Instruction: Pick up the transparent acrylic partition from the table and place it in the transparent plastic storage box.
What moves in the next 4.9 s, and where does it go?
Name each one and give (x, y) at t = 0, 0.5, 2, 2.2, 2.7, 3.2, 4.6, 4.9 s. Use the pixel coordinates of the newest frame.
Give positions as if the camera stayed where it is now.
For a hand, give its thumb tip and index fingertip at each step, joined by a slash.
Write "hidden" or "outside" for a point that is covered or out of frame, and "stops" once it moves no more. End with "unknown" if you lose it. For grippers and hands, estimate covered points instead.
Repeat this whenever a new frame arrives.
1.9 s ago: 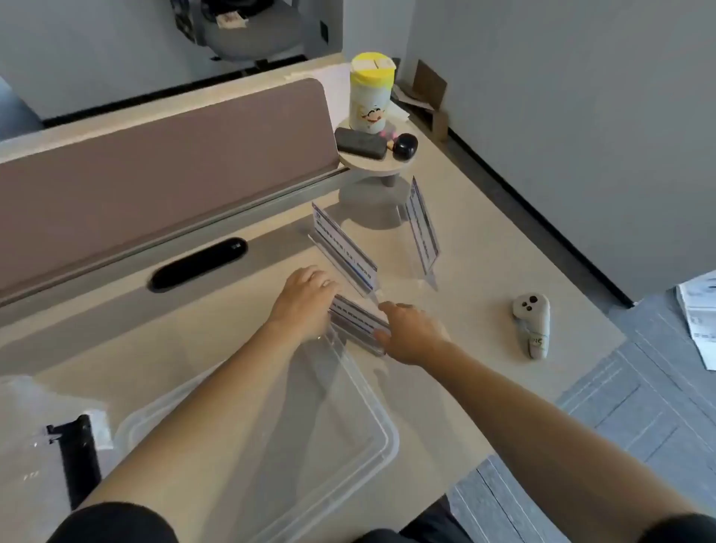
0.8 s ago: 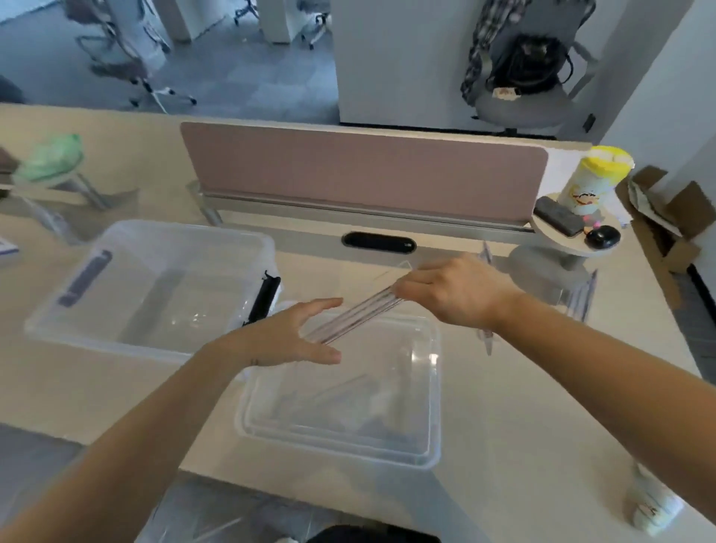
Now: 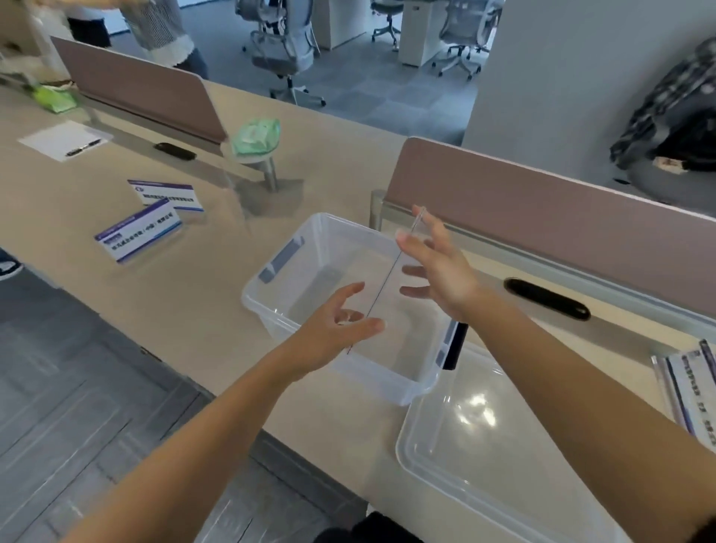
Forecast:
clear acrylic name sign: (386, 282) (335, 254) (309, 288) (304, 285) (304, 284) hidden hidden hidden
left hand: (386, 320)/(367, 282) (315, 264)/(316, 248) (278, 248)/(290, 236) (277, 248)/(290, 236) (277, 250)/(290, 239) (302, 242)/(309, 236) outside outside
right hand: (395, 232)/(413, 208) (337, 215)/(350, 210) (305, 277)/(325, 270) (300, 274)/(320, 267) (300, 275)/(317, 265) (344, 251)/(344, 257) outside outside

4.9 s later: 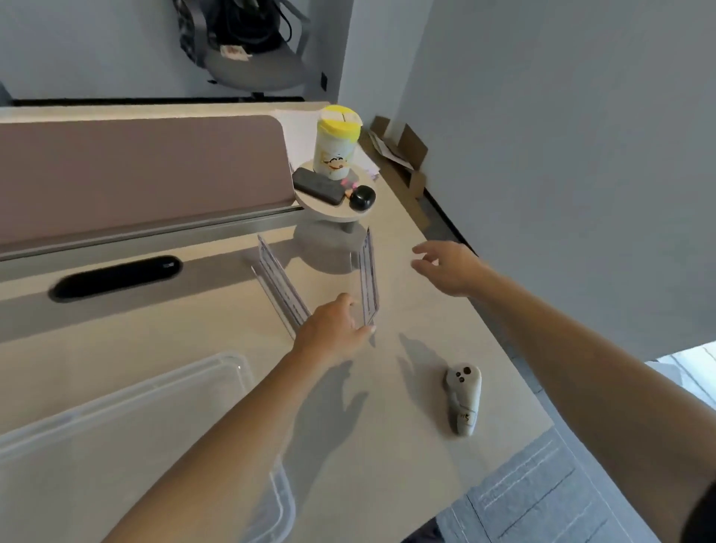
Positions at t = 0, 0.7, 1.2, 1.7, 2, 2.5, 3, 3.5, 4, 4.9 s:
clear acrylic name sign: (368, 278) (375, 273) (343, 276) outside hidden hidden outside outside outside outside
left hand: (374, 321)/(355, 299) (375, 303)/(363, 290) (343, 324)/(329, 312) outside unknown
right hand: (412, 259)/(414, 250) (368, 240)/(366, 226) (344, 239)/(342, 214) outside unknown

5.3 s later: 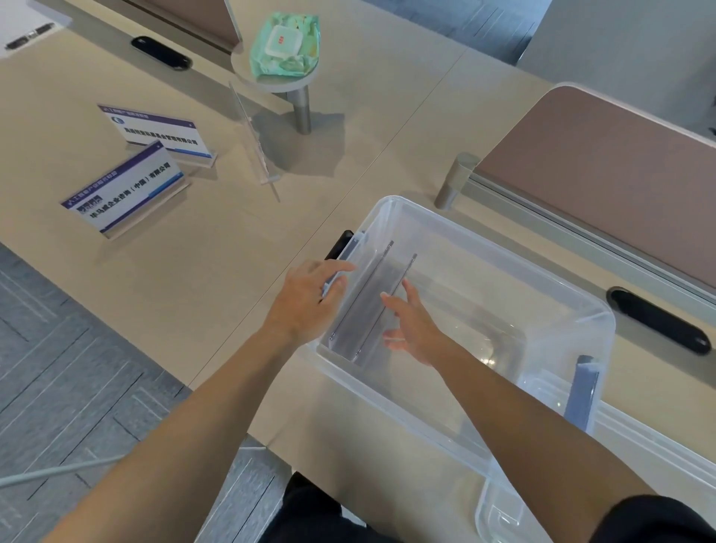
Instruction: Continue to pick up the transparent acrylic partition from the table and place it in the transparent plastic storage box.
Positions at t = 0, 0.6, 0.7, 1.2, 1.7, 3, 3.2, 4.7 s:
left hand: (340, 278)/(355, 267) (508, 384)/(516, 387) (575, 440)/(576, 445) outside outside outside outside outside
right hand: (381, 294)/(401, 281) (641, 469)/(633, 456) outside outside outside outside outside outside

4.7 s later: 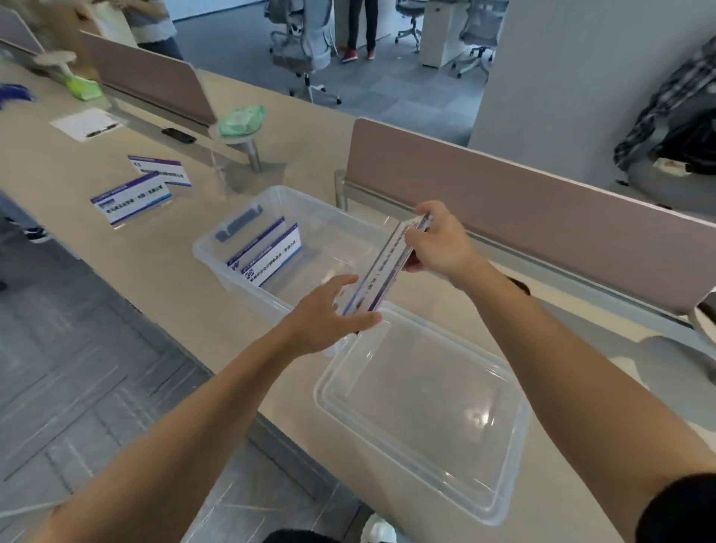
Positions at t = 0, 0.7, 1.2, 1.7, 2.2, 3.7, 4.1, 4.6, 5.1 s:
clear acrylic name sign: (384, 269) (306, 250) (302, 268) (299, 270) (294, 268) (283, 262) stops
left hand: (378, 312)/(357, 273) (247, 237)/(246, 224) (239, 235)/(237, 214) (239, 233)/(238, 213) (238, 234)/(239, 215) (238, 235)/(238, 215) (218, 219)/(217, 210) (76, 216)/(83, 218) (23, 217)/(27, 218)
right hand: (411, 233)/(414, 213) (328, 223)/(332, 206) (318, 242)/(324, 235) (298, 252)/(326, 234) (279, 279)/(302, 263) (267, 271)/(291, 258) (267, 216)/(273, 221) (110, 190)/(118, 194) (91, 176)/(103, 183)

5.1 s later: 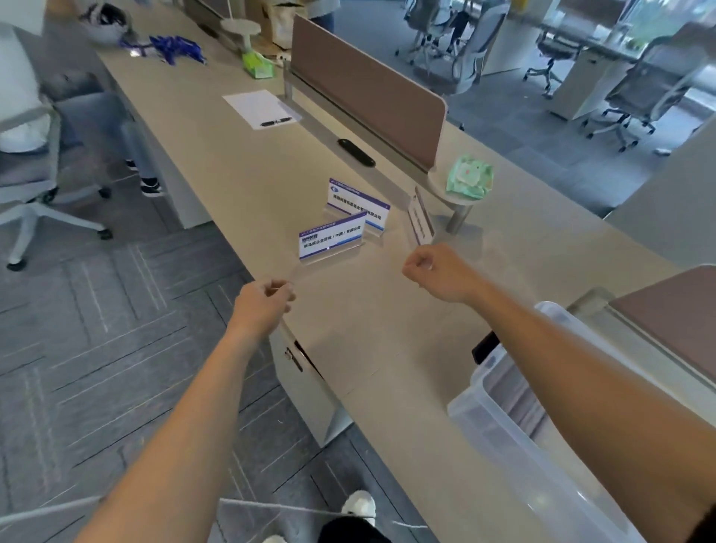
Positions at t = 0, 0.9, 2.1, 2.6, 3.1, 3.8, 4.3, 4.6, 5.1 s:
clear acrylic name sign: (332, 236) (333, 234) (482, 269) (591, 289) (701, 373) (603, 437) (573, 436) (574, 442) (569, 438)
left hand: (289, 283)/(294, 287) (312, 245)/(301, 228) (475, 296)/(466, 258) (577, 326)/(569, 313) (691, 408)/(664, 390) (526, 353)/(530, 334) stops
right hand: (400, 266)/(406, 275) (368, 221)/(360, 207) (533, 228)/(517, 228) (642, 260)/(652, 248) (695, 354)/outside (601, 423)/(612, 412) (574, 418)/(583, 414) (584, 432)/(581, 427) (580, 436)/(573, 423)

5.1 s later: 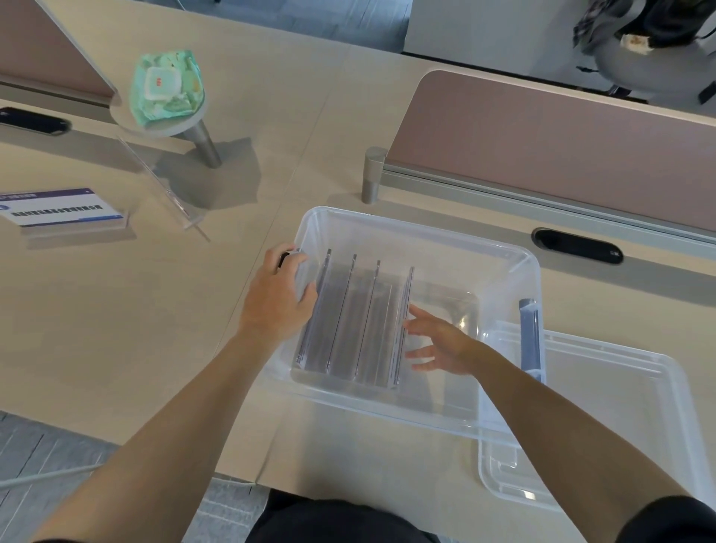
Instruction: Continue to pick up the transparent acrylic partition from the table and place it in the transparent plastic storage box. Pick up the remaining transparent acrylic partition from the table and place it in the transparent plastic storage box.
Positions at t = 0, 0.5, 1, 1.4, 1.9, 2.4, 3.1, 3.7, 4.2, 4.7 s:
clear acrylic name sign: (163, 187) (163, 187) (163, 187) (163, 187) (163, 187) (158, 173) (159, 203) (160, 233) (150, 201) (307, 193)
left hand: (308, 286)/(304, 261) (308, 285)/(304, 260) (309, 285)/(304, 259) (249, 238)/(250, 242) (171, 218)/(150, 223) (177, 185)/(166, 184) (127, 211)/(135, 205) (97, 230)/(137, 260) (101, 234)/(125, 215) (292, 261)/(272, 203)
right hand: (400, 329)/(402, 307) (391, 329)/(393, 306) (391, 323)/(396, 307) (362, 240)/(374, 253) (175, 165)/(180, 176) (135, 154)/(143, 162) (114, 179)/(162, 148) (129, 200)/(161, 191) (81, 152)/(111, 133) (256, 142)/(298, 96)

